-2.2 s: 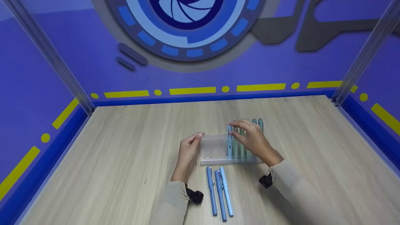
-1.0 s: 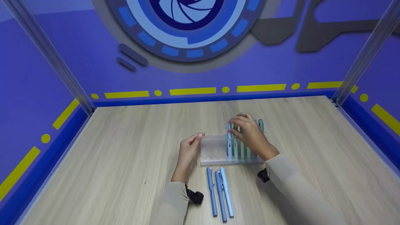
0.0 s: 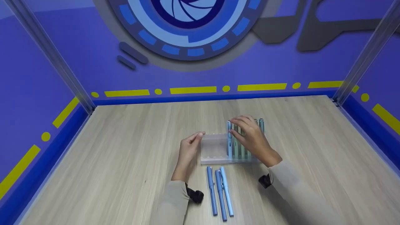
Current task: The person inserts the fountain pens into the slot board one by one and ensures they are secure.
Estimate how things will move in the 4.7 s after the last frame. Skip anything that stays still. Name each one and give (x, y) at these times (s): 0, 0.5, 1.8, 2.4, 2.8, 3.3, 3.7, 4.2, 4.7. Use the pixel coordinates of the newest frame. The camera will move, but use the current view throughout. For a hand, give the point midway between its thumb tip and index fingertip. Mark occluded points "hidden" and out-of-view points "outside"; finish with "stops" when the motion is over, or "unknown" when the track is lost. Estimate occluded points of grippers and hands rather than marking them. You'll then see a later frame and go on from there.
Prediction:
light blue fountain pen: (227, 191) (227, 191) (227, 191) (231, 192) (233, 191) (232, 189) (230, 182) (228, 168) (227, 156)
right hand: (231, 129) (227, 149) (221, 175) (224, 175) (226, 174) (226, 171) (226, 164) (226, 151) (227, 139)

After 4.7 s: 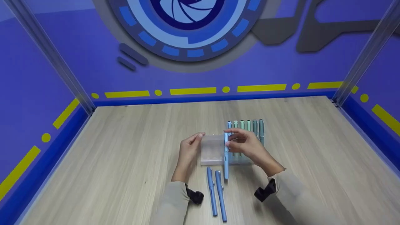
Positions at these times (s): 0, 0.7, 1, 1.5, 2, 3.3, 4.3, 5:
light blue fountain pen: (226, 156) (226, 145) (226, 142) (226, 142) (225, 142) (224, 142) stops
right hand: (227, 139) (229, 131) (230, 129) (230, 130) (228, 132) (226, 132) (224, 129) (224, 128)

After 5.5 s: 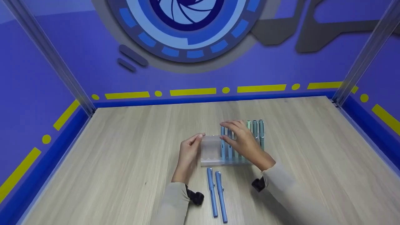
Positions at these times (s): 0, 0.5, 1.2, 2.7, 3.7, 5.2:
darker blue fountain pen: (221, 197) (221, 197) (221, 197) (221, 197) (229, 195) (228, 175)
right hand: (223, 133) (222, 153) (224, 175) (216, 179) (217, 180) (220, 158)

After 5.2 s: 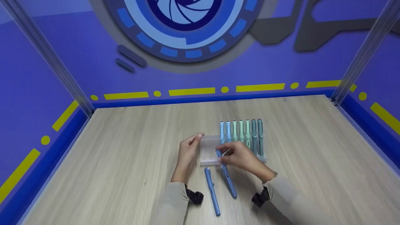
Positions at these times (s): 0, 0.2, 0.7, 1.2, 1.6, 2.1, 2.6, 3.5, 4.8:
darker blue fountain pen: (227, 174) (226, 169) (222, 156) (220, 143) (220, 141) (219, 142) (219, 143) (217, 142) (216, 141)
right hand: (219, 157) (220, 151) (221, 139) (223, 131) (223, 130) (222, 132) (220, 133) (218, 133) (217, 129)

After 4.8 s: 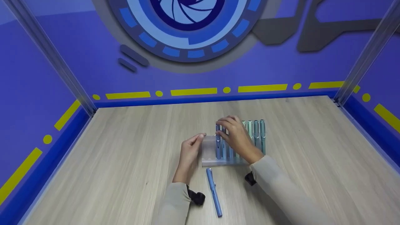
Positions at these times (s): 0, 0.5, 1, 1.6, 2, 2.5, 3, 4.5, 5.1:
right hand: (219, 129) (219, 129) (221, 132) (217, 153) (215, 167) (215, 175) (213, 176) (210, 179) (209, 180)

